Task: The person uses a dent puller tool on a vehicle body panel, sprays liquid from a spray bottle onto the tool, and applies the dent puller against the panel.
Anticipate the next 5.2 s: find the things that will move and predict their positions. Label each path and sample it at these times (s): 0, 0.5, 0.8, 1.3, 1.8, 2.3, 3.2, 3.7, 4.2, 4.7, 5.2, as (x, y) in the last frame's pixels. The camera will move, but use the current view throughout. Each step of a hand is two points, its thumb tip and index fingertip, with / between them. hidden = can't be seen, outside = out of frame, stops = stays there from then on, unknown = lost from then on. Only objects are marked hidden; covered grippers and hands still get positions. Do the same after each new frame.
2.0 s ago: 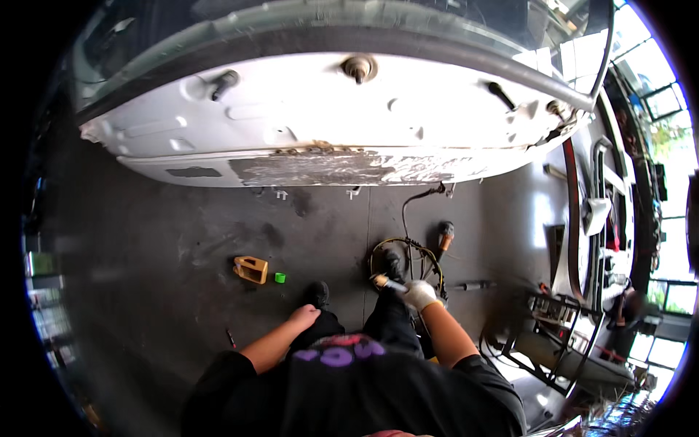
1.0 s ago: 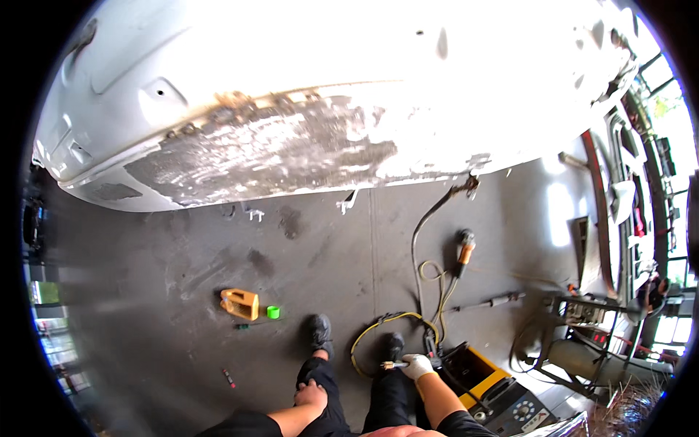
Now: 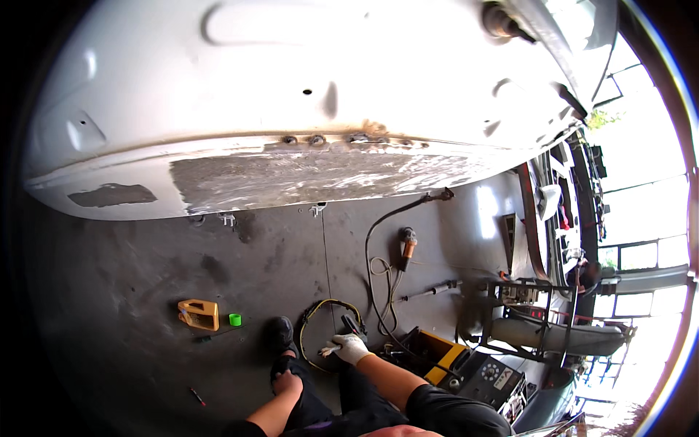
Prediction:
slide hammer dent puller with brass tip: (337, 349) (392, 332) (392, 335) (373, 330) (388, 317) (390, 312) (381, 313) (367, 320) (387, 304) (390, 291) (385, 305)
left hand: (294, 375)/(288, 372) (336, 371)/(320, 357) (350, 372)/(334, 359) (398, 394)/(401, 387) (399, 387)/(411, 388) (398, 383)/(415, 388) (379, 387)/(382, 385) (380, 393)/(387, 391) (378, 381)/(383, 383) (388, 380)/(394, 378) (353, 378)/(340, 370)
right hand: (332, 347)/(335, 343) (382, 324)/(377, 348) (392, 334)/(381, 342) (404, 344)/(385, 347) (412, 324)/(398, 332) (413, 319)/(397, 329) (389, 324)/(382, 328) (401, 318)/(376, 334) (412, 302)/(400, 324) (420, 281)/(387, 292) (403, 310)/(387, 313)

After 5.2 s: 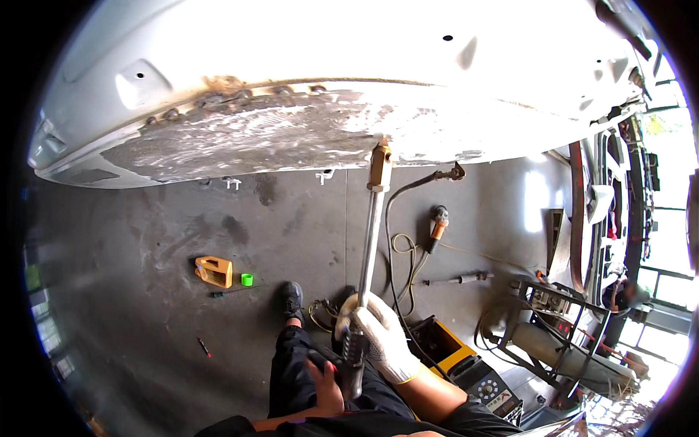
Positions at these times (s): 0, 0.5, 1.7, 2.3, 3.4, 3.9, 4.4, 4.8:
slide hammer dent puller with brass tip: (364, 295) (374, 305) (390, 280) (388, 277) (378, 278) (357, 306) (364, 276) (364, 269)
left hand: (323, 364)/(315, 351) (356, 369)/(366, 368) (362, 354)/(370, 358) (380, 375)/(390, 365) (359, 335)/(369, 342) (357, 366)/(363, 374) (363, 346)/(371, 353) (365, 343)/(370, 350)
right hand: (355, 313)/(343, 309) (375, 320)/(358, 334) (399, 292)/(376, 305) (380, 288)/(368, 295) (367, 284)/(366, 286) (362, 310)/(348, 328) (364, 285)/(351, 301) (364, 278)/(349, 294)

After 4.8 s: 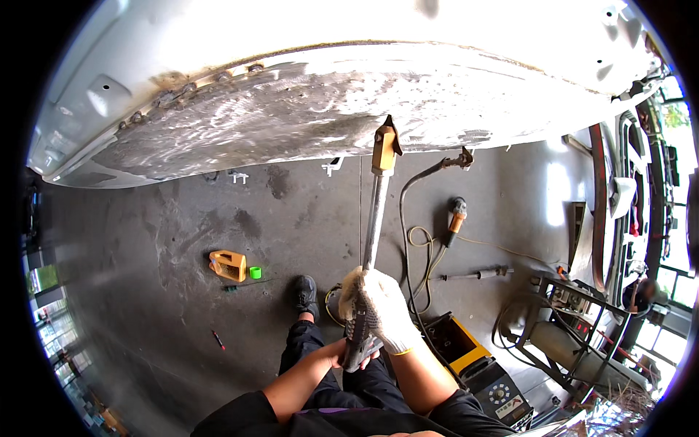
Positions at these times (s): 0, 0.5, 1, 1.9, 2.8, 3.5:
slide hammer dent puller with brass tip: (368, 265) (365, 247) (365, 277) (355, 292) (354, 281) (373, 329)
left hand: (371, 342)/(376, 349) (366, 335)/(376, 341) (362, 339)/(369, 348) (351, 340)/(360, 348) (358, 342)/(367, 352) (351, 371)/(359, 379)
right hand: (360, 276)/(345, 292) (358, 246)/(347, 256) (343, 289)/(342, 293) (331, 297)/(317, 310) (322, 285)/(314, 298) (335, 335)/(333, 344)

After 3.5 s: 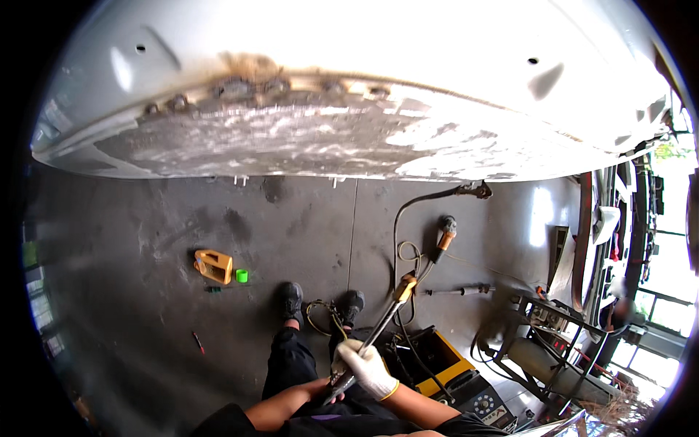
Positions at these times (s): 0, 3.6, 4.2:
slide hammer dent puller with brass tip: (369, 341) (383, 385) (403, 365)
left hand: (343, 380)/(349, 387) (216, 408)/(217, 376) (244, 370)/(244, 358)
right hand: (340, 347)/(337, 356) (360, 384)/(364, 384) (386, 372)/(391, 370)

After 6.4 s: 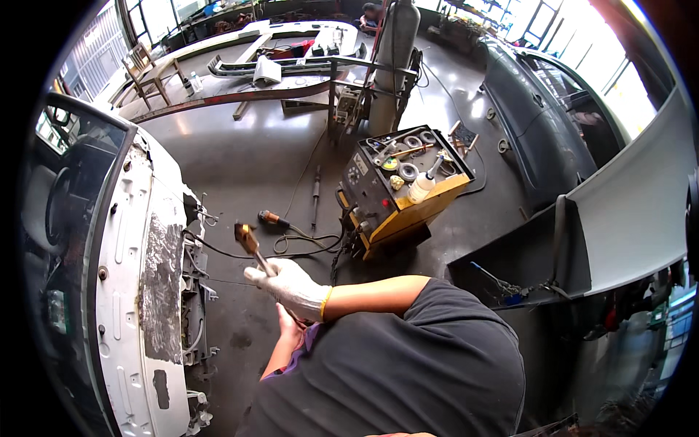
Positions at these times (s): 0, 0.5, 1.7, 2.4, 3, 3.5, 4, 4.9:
slide hammer dent puller with brass tip: (271, 273) (289, 310) (271, 270) stops
white spray bottle with blue nozzle: (423, 186) (417, 190) (331, 239) (306, 246) (289, 249) (290, 256) stops
left hand: (275, 297)/(274, 300) (333, 276)/(334, 272) (309, 285)/(323, 283) (306, 291)/(321, 288) stops
right hand: (248, 272)/(264, 286) (417, 193)/(435, 173) (303, 207)/(288, 209) (261, 221)/(255, 222) (269, 237)/(259, 231) (269, 242)/(262, 238) (268, 244)/(260, 239) (258, 241)/(255, 238)

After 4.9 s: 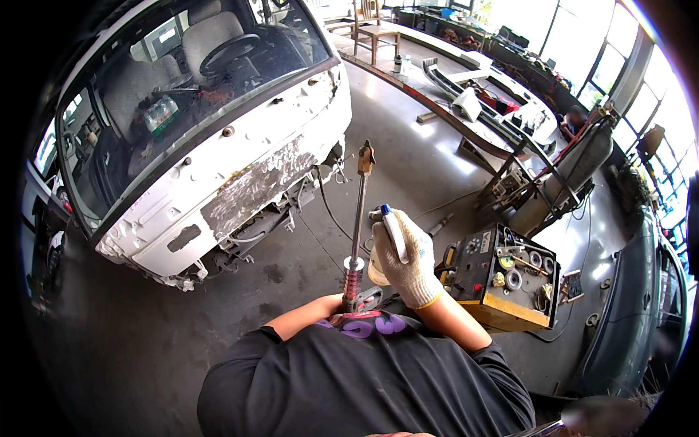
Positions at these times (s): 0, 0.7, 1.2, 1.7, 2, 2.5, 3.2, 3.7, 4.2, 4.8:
slide hammer dent puller with brass tip: (355, 251) (352, 248) (345, 251) (330, 249) (335, 251) (337, 251) (287, 222) (306, 244) (325, 243) (334, 250)
white spray bottle with blue nozzle: (381, 262) (381, 265) (382, 264) (381, 268) (380, 272) (382, 274) (411, 288) (422, 293) (433, 298) (428, 279)
left hand: (364, 294)/(376, 302) (364, 292)/(376, 301) (368, 290)/(378, 298) (369, 289)/(379, 298) (368, 290)/(378, 299) (367, 290)/(377, 299) (270, 267)/(277, 266) (236, 266)/(230, 263) (254, 260)/(243, 256) (255, 262)/(244, 257)
right hand: (379, 232)/(378, 228) (377, 234)/(376, 230) (384, 225)/(378, 220) (380, 217)/(371, 218) (378, 222)/(368, 222) (378, 224)/(369, 225) (412, 252)/(402, 245) (419, 261)/(411, 259) (428, 266)/(426, 265) (426, 251)/(424, 242)

